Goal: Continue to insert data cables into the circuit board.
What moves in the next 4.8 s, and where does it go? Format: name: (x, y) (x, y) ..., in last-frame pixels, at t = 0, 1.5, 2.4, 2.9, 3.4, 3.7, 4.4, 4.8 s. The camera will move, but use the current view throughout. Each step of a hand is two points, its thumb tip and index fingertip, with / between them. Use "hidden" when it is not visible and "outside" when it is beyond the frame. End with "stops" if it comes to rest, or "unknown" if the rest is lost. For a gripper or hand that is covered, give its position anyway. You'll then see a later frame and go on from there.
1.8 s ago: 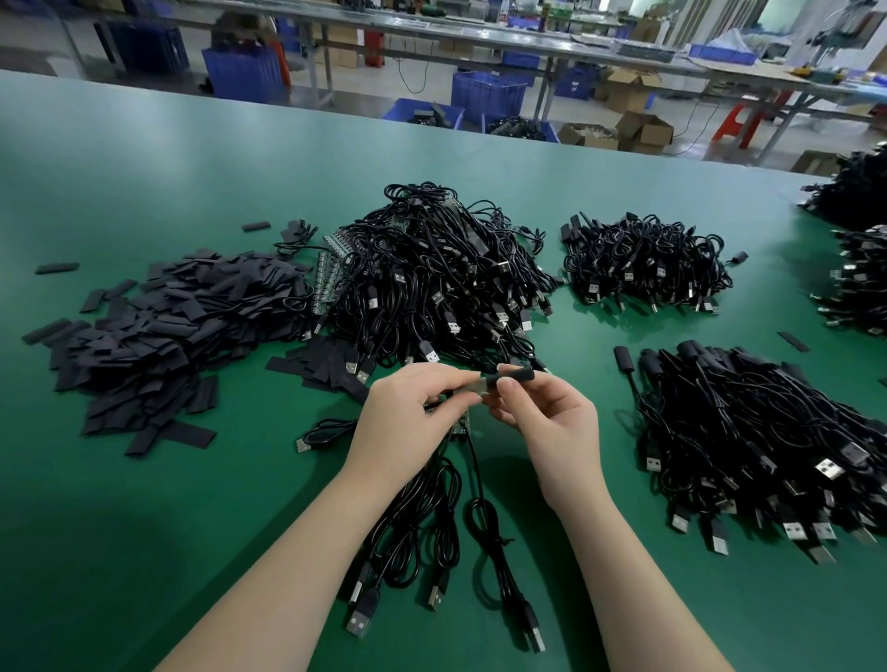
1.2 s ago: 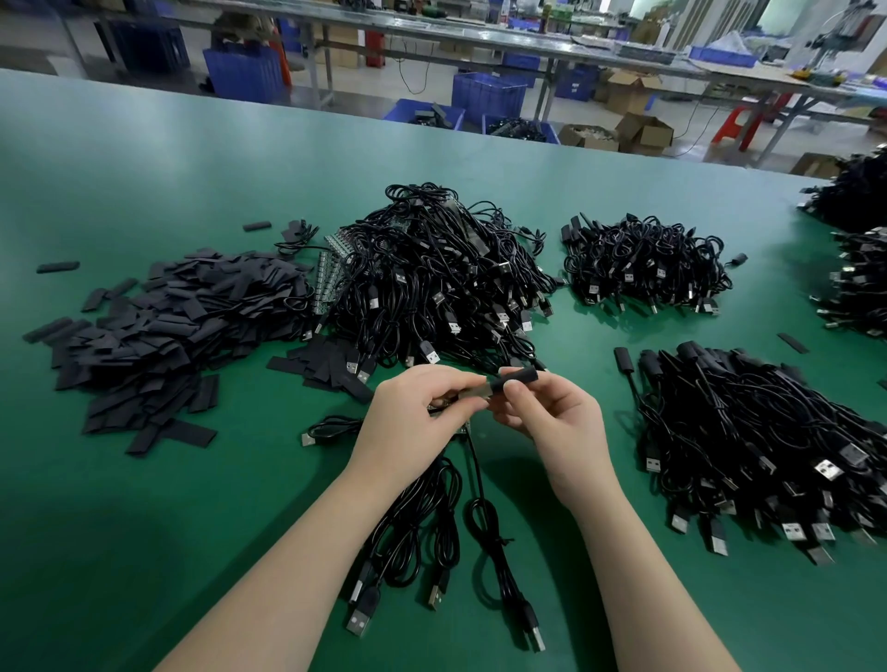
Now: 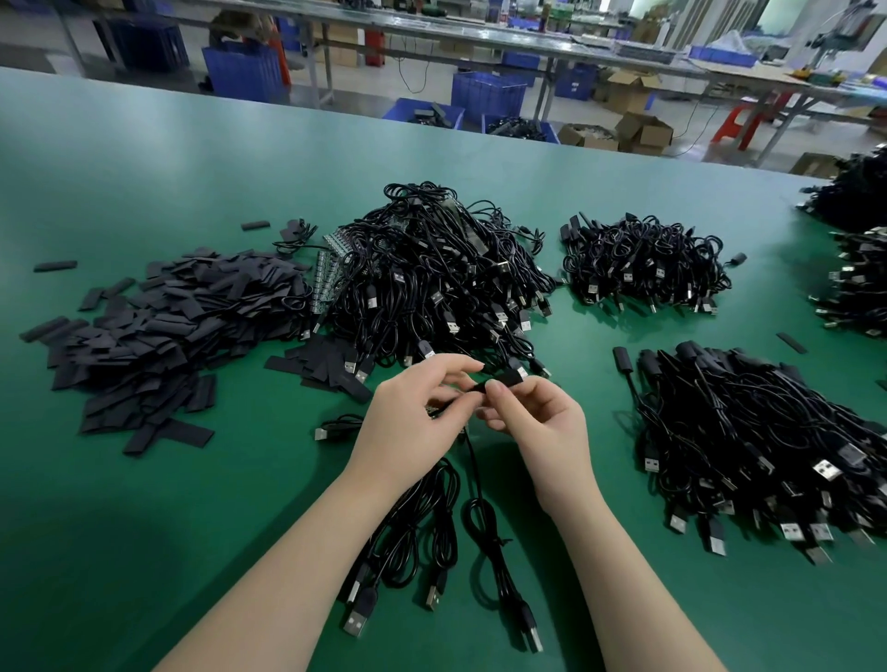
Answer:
left hand: (478, 396)/(489, 365) (469, 394)/(475, 384) (464, 399)/(476, 388) (454, 393)/(472, 380) (468, 393)/(470, 380) (468, 388)/(471, 377) (462, 387)/(468, 383) (461, 379)/(461, 375)
right hand: (485, 387)/(489, 395) (484, 388)/(483, 389) (475, 390)/(475, 386) (466, 395)/(469, 396) (486, 382)/(484, 394) (487, 381)/(485, 381) (489, 385)/(489, 377) (489, 397)/(486, 373)

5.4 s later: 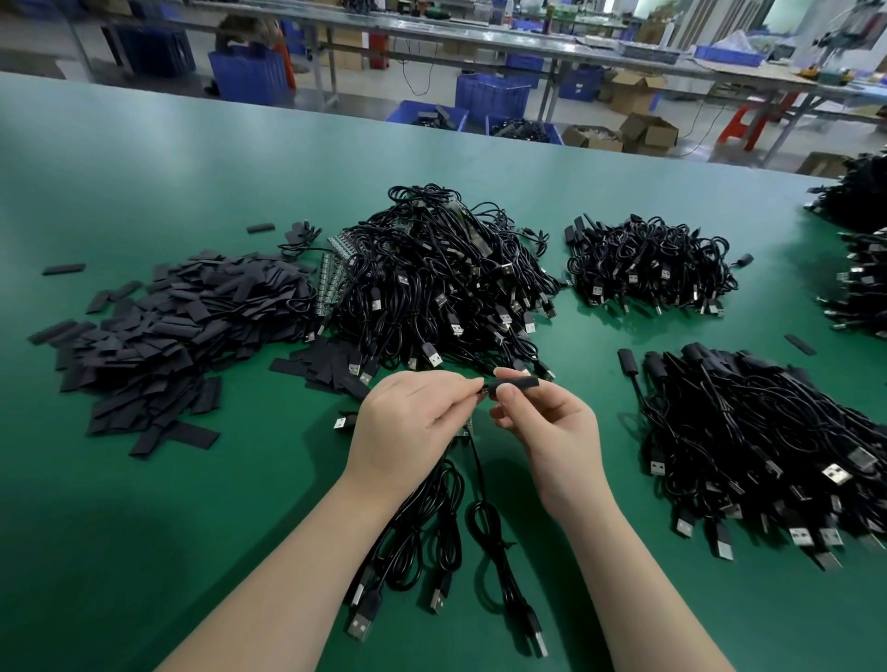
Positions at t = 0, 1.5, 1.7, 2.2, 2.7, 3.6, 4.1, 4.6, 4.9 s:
flat black sleeve: (514, 384) (504, 376) (505, 375) (502, 378) (511, 379) (516, 380) (515, 380) (502, 367) (505, 369)
right hand: (494, 392)/(494, 403) (510, 376)/(517, 348) (515, 376)/(521, 351) (510, 376)/(510, 360) (487, 392)/(485, 377) (489, 388)/(486, 388) (483, 385)/(479, 391) (491, 391)/(486, 382) (504, 378)/(500, 367)

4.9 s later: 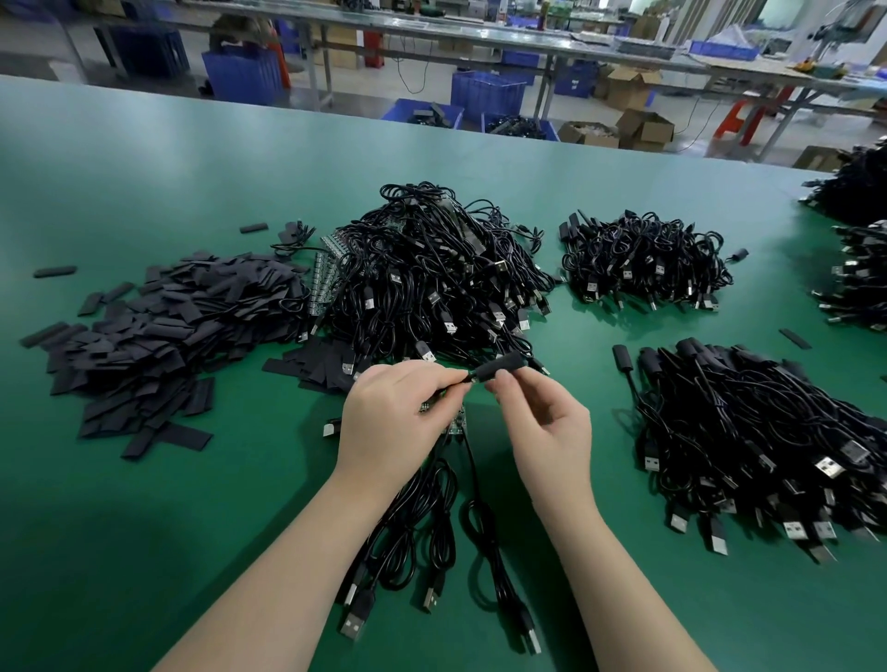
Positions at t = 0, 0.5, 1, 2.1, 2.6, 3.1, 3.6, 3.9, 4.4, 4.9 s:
right hand: (497, 376)/(492, 365) (521, 366)/(519, 349) (515, 370)/(526, 350) (487, 380)/(481, 384) (484, 377)/(477, 383) (481, 380)/(477, 392) (480, 381)/(475, 382) (481, 381)/(475, 386) (478, 387)/(472, 389) (488, 379)/(485, 368)

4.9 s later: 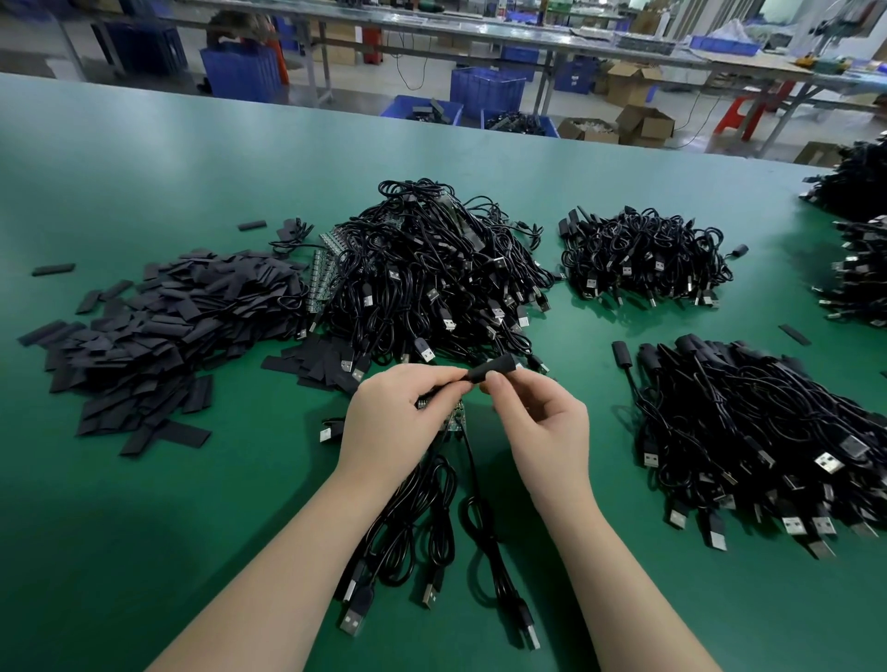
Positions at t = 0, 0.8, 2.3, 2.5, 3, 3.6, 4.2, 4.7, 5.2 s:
black USB cable: (428, 398) (440, 401) (440, 398) (441, 401) (441, 400) (441, 392) (516, 374) (754, 430) hidden
flat black sleeve: (491, 369) (502, 371) (493, 372) (495, 374) (493, 377) (489, 366) (619, 325) hidden hidden
left hand: (462, 383)/(466, 365) (473, 386)/(475, 377) (467, 384)/(465, 378) (470, 387)/(468, 377) (470, 387)/(468, 376) (465, 379)/(466, 368) (462, 376)/(468, 342) (433, 375)/(451, 350) (424, 386)/(444, 371)
right hand: (487, 375)/(484, 364) (482, 382)/(483, 369) (506, 364)/(507, 343) (507, 364)/(511, 343) (507, 370)/(524, 339) (509, 368)/(515, 342) (580, 328)/(561, 330) (739, 356)/(768, 369) (439, 426)/(458, 389)

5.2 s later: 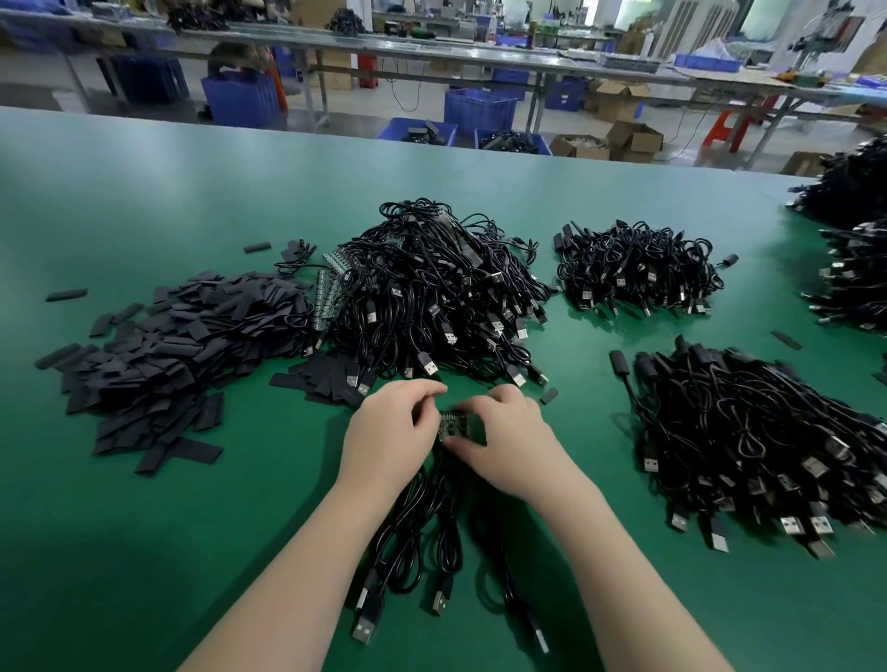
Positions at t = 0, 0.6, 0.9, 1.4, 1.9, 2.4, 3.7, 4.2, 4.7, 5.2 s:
left hand: (428, 398)/(447, 383) (464, 411)/(462, 371) (467, 414)/(457, 374) (468, 413)/(435, 393) (468, 406)/(435, 386) (467, 412)/(441, 383) (474, 405)/(480, 398) (470, 410)/(468, 415) (470, 411)/(465, 415) (473, 405)/(476, 399)
right hand: (443, 436)/(460, 401) (471, 410)/(474, 404) (472, 408)/(478, 413) (478, 407)/(483, 419) (478, 405)/(482, 414) (475, 403)/(477, 405) (478, 401)/(482, 397) (476, 401)/(482, 409) (478, 402)/(480, 412) (479, 396)/(479, 398)

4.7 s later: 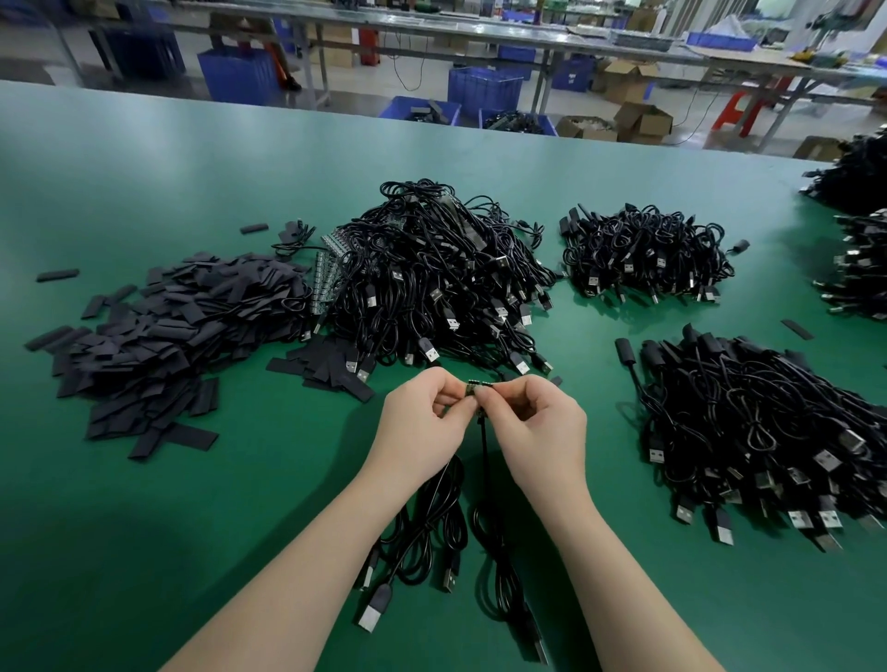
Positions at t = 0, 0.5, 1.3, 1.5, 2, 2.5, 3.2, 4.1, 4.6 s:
circuit board strip with black cables: (428, 510) (426, 506) (426, 516) (429, 521) (430, 525) stops
black USB cable with small circuit board: (493, 538) (493, 533) (496, 541) (498, 544) (498, 543) (500, 543) (502, 541) (513, 523) (349, 352)
left hand: (472, 398)/(467, 403) (475, 392)/(479, 386) (470, 390)/(477, 390) (465, 403)/(475, 390) (470, 409)/(474, 407) (475, 415)/(478, 405) (480, 418)/(477, 413) (471, 404)/(486, 397) (502, 407)/(494, 401)
right hand: (480, 390)/(482, 400) (482, 384)/(482, 386) (481, 395)/(483, 394) (477, 406)/(478, 409) (473, 417)/(491, 421) (478, 414)/(499, 428) (482, 415)/(500, 422) (536, 374)/(542, 392) (466, 238)/(469, 242)

